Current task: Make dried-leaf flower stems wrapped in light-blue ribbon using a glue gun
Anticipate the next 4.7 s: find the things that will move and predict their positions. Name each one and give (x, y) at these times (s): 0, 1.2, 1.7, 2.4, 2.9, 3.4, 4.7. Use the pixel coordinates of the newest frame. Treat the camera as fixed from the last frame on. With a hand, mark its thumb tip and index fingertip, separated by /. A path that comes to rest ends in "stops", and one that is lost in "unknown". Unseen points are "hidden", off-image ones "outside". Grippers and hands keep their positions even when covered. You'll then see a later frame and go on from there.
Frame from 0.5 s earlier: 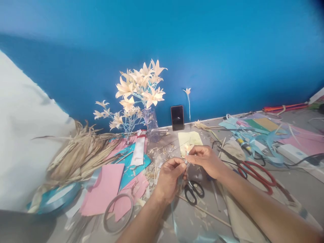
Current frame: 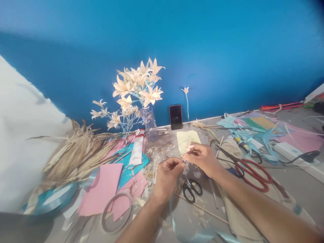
small dried-leaf flower on a stem: (188, 151) (188, 152) (180, 150) (177, 153) (174, 148) (178, 153) (187, 150)
long light-blue ribbon strip: (175, 227) (187, 237) (172, 223) (173, 215) (172, 210) (172, 212) (191, 240)
left hand: (186, 164)/(185, 166) (188, 166)/(184, 169) (183, 163)/(182, 167) (184, 163)/(182, 166) (181, 162)/(179, 165) (179, 159)/(178, 162) (186, 164)/(182, 169)
right hand: (183, 155)/(191, 158) (182, 156)/(190, 159) (187, 146)/(189, 155) (186, 148)/(183, 154) (183, 157)/(180, 159) (184, 150)/(186, 160) (183, 155)/(181, 158)

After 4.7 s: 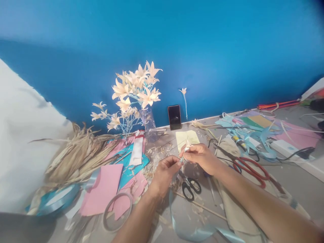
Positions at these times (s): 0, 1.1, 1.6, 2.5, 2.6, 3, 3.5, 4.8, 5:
small dried-leaf flower on a stem: (186, 149) (179, 153) (178, 149) stops
long light-blue ribbon strip: (190, 236) (197, 237) stops
blue glue gun: hidden (206, 166) (207, 166) (195, 177) (195, 177) (194, 177) (196, 177) (197, 174) (197, 172)
left hand: (184, 163)/(181, 168) (175, 159)/(172, 159) (176, 160)/(173, 160) stops
right hand: (181, 154)/(180, 157) (218, 172)/(212, 167) (219, 172)/(213, 165) (208, 178)/(194, 172) (207, 178)/(194, 172) (205, 178)/(193, 172) (203, 178)/(193, 172) stops

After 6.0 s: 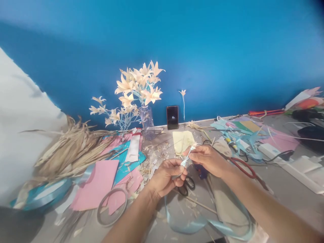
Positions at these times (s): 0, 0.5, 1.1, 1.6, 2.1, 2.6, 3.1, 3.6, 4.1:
right hand: (188, 155)/(183, 156) (186, 157)/(192, 162) (189, 155)/(187, 159) (186, 153)/(195, 160) (190, 153)/(196, 159) (189, 151)/(199, 158) (191, 153)/(191, 158) (190, 150)/(196, 157) (191, 152)/(192, 156)

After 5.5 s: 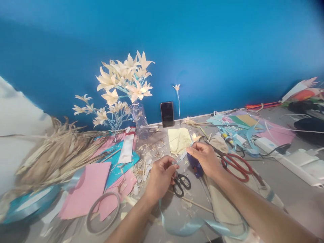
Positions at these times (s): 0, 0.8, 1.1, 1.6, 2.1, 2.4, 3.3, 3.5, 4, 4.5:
small dried-leaf flower on a stem: (190, 146) (177, 143) (174, 140) (170, 139) (176, 139) (176, 139) (181, 141) (190, 146) (193, 148) (194, 147)
long light-blue ribbon strip: (191, 226) (187, 229) (187, 229) (187, 229) (185, 230) (184, 230) (187, 230) (189, 228) (188, 227) (190, 225)
blue glue gun: (195, 165) (195, 166) (195, 165) (196, 165) (192, 177) (190, 176) (197, 162) stops
left hand: (178, 165)/(177, 166) (164, 159)/(167, 161) (170, 159)/(168, 162) (171, 158)/(166, 161) (170, 159)/(169, 162) (170, 159)/(169, 162) (177, 162)/(172, 164) (183, 168)/(178, 170) (183, 167)/(180, 169) (177, 165)/(183, 166)
right hand: (186, 147)/(194, 155) (209, 169)/(199, 164) (208, 168)/(198, 163) (209, 168)/(200, 163) (198, 184)/(189, 178) (196, 184)/(189, 178) (203, 162)/(197, 157) (193, 154)/(186, 149) (190, 149)/(191, 152) (188, 146)/(198, 153)

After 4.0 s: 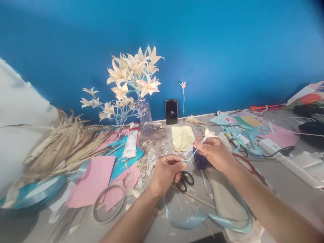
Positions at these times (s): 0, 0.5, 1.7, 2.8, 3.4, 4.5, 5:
small dried-leaf flower on a stem: (199, 145) (200, 144) (199, 143) (200, 143) (195, 141) (182, 139) (182, 140)
long light-blue ribbon strip: (193, 220) (195, 218) (196, 218) (196, 218) (194, 218) (166, 208) (188, 218)
left hand: (188, 163)/(185, 165) (182, 161)/(188, 162) (181, 164)/(187, 162) (183, 160)/(186, 163) (175, 158)/(180, 159) (166, 154)/(168, 162) (164, 160)/(167, 165)
right hand: (197, 146)/(197, 149) (194, 142)/(203, 150) (196, 143)/(204, 150) (197, 143)/(203, 151) (191, 139)/(200, 148) (179, 139)/(179, 145) (179, 139)/(186, 148)

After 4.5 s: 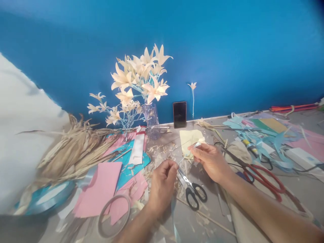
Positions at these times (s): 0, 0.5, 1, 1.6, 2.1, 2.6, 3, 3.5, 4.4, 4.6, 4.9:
long light-blue ribbon strip: (177, 233) outside outside outside outside outside stops
left hand: (175, 164)/(177, 173) (173, 170)/(176, 177) (175, 171)/(177, 178) (174, 171)/(177, 179) (172, 165)/(175, 170) (180, 167)/(180, 170) (178, 169)/(178, 173) (176, 162)/(180, 170) (183, 168)/(185, 174) (180, 167)/(182, 170) (175, 170)/(178, 178)
right hand: (190, 149)/(190, 154) (190, 149)/(197, 158) (190, 151)/(197, 159) (190, 152)/(200, 160) (195, 145)/(203, 154) (192, 148)/(200, 156) (192, 150)/(201, 158) (192, 149)/(201, 157) (191, 150)/(200, 158) (191, 149)/(200, 158) (188, 152)/(197, 160)

